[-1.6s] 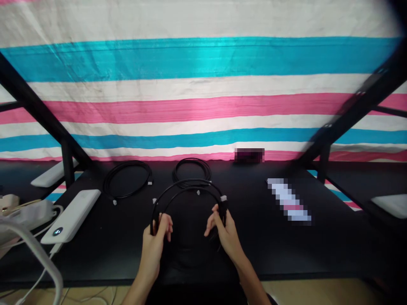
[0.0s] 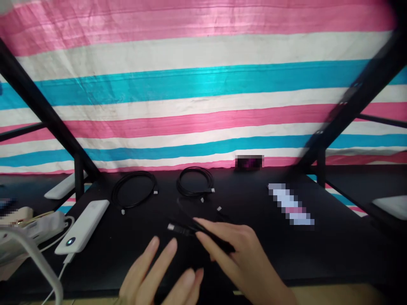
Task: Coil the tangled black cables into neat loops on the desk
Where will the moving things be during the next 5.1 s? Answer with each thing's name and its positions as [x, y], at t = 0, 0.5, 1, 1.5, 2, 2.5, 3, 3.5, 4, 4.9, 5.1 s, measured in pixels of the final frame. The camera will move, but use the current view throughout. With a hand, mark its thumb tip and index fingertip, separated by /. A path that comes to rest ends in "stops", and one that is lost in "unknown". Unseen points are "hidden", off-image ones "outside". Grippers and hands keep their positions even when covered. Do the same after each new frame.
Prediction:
black cable with silver plugs: [200, 230] [192, 253] [188, 222] [195, 248] [200, 245] [193, 251] [202, 260] [198, 255] [203, 267] [220, 232] [217, 217]
left hand: [181, 265]/[186, 272] [165, 238]/[159, 266] [167, 225]/[158, 253] [146, 222]/[170, 229] [170, 223]/[171, 245] [166, 231]/[163, 254] [182, 242]/[175, 251] [179, 244]/[181, 262] [165, 259]/[165, 265] [186, 230]/[185, 251] [195, 227]/[200, 243]
right hand: [199, 237]/[188, 222] [210, 253]/[210, 258] [220, 221]/[223, 248] [230, 213]/[217, 220] [231, 217]/[220, 217] [221, 232]/[216, 218] [226, 238]/[221, 221] [229, 235]/[215, 232] [240, 250]/[224, 259] [267, 220]/[269, 251] [267, 213]/[252, 225]

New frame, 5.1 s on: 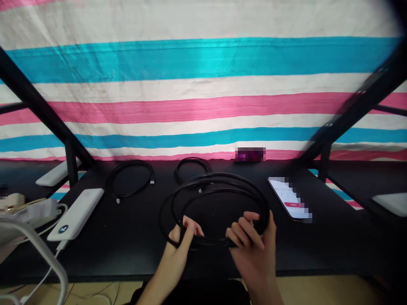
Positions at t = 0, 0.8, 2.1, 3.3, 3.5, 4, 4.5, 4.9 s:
black cable with silver plugs: [215, 210] [191, 232] [198, 270] [193, 208] [190, 202] [189, 169] [193, 169] [192, 169]
left hand: [192, 219]/[196, 235] [163, 211]/[166, 226] [204, 247]/[184, 286] [192, 231]/[197, 254] [184, 217]/[190, 226] [190, 173]/[182, 174] [190, 181]/[187, 182] [151, 185]/[146, 180]
right hand: [270, 208]/[252, 220] [219, 211]/[212, 208] [212, 258]/[208, 261] [226, 212]/[230, 247] [212, 209]/[214, 235] [199, 171]/[201, 169] [203, 171]/[213, 164] [211, 172]/[216, 163]

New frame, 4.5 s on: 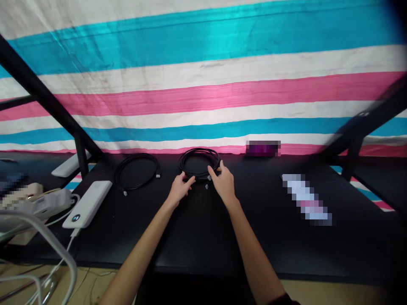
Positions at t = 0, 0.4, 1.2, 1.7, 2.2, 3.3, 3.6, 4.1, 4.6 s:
black cable with silver plugs: [137, 173] [137, 171] [156, 198] [150, 201] [148, 199] [157, 182] [152, 184] [157, 183] [162, 186]
left hand: [196, 176]/[193, 177] [157, 179]/[152, 174] [161, 210]/[166, 220] [155, 212]/[147, 239] [133, 223]/[144, 266] unknown
right hand: [210, 166]/[220, 159] [219, 168]/[224, 157] [183, 195]/[183, 175] [188, 189]/[180, 179] [206, 171]/[202, 162] [276, 162]/[264, 163] [291, 169]/[280, 164] [224, 163]/[215, 158] [205, 175]/[197, 167]

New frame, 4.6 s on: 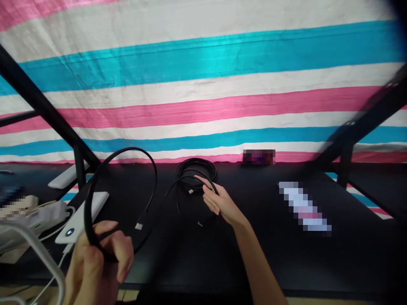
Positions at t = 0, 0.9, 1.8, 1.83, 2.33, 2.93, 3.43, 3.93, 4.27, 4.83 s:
black cable with silver plugs: [156, 199] [186, 203] [188, 202] [188, 202] [189, 212] [184, 200] [188, 192] [185, 207] [185, 216] [184, 222]
left hand: [94, 249]/[116, 225] [188, 224]/[190, 213] [173, 207]/[177, 235] [174, 207]/[179, 237] [171, 203]/[177, 226] [166, 206]/[164, 214] [176, 206]/[169, 199] [173, 208]/[169, 221] [153, 202]/[168, 217] [184, 209]/[176, 209]
right hand: [201, 186]/[193, 177] [196, 205]/[181, 197] [221, 179]/[212, 180] [220, 178]/[211, 179] [205, 183]/[200, 171] [211, 180]/[204, 183] [221, 179]/[215, 186] [202, 182]/[201, 172] [201, 185]/[196, 182] [186, 200]/[184, 199]

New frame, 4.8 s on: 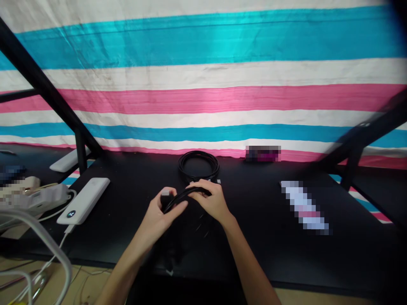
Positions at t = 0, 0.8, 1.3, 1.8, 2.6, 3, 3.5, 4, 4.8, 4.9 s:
black cable with silver plugs: [184, 212] [180, 198] [188, 194] [191, 199] [166, 187] [166, 183] [188, 162] [198, 162] stops
left hand: [186, 199]/[177, 199] [164, 190]/[161, 209] [164, 190]/[158, 194] [175, 187]/[177, 176] [141, 176]/[144, 179] [144, 176]/[146, 181] [177, 182]/[169, 179] [197, 180]/[192, 186] [188, 177]/[184, 171] [188, 179]/[183, 171]
right hand: [187, 191]/[185, 190] [209, 173]/[196, 173] [219, 172]/[207, 172] [203, 180]/[199, 173] [187, 185]/[185, 199] [184, 193]/[185, 191] [201, 182]/[201, 175] [205, 176]/[203, 172] [211, 171]/[212, 168] [214, 171]/[218, 165]

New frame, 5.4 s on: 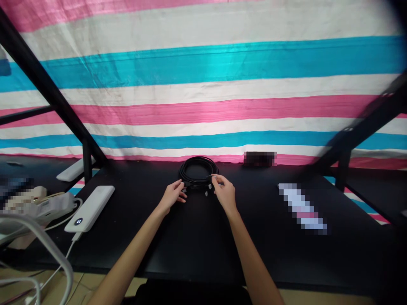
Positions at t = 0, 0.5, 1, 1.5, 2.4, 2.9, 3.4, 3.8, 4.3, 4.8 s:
black cable with silver plugs: [199, 172] [199, 172] [199, 172] [199, 172] [199, 172] [200, 172] [190, 177] [147, 179] [143, 179] [143, 178]
black cable with silver plugs: [199, 169] [199, 170] [199, 170] [199, 170] [199, 170] [200, 170] [190, 173] [147, 176] stops
black cable with silver plugs: [199, 175] [199, 175] [199, 175] [199, 175] [199, 175] [200, 175] [190, 179] [147, 181] [143, 182] [143, 181]
left hand: [184, 184]/[182, 179] [177, 205]/[179, 201] [164, 215]/[164, 219] [167, 212]/[166, 217] [168, 215]/[166, 218] [200, 197]/[204, 185] [190, 193]/[190, 190] [150, 195]/[150, 191] [149, 192]/[151, 185] [156, 175]/[154, 172]
right hand: [213, 177]/[211, 175] [223, 175]/[222, 174] [244, 217]/[241, 215] stops

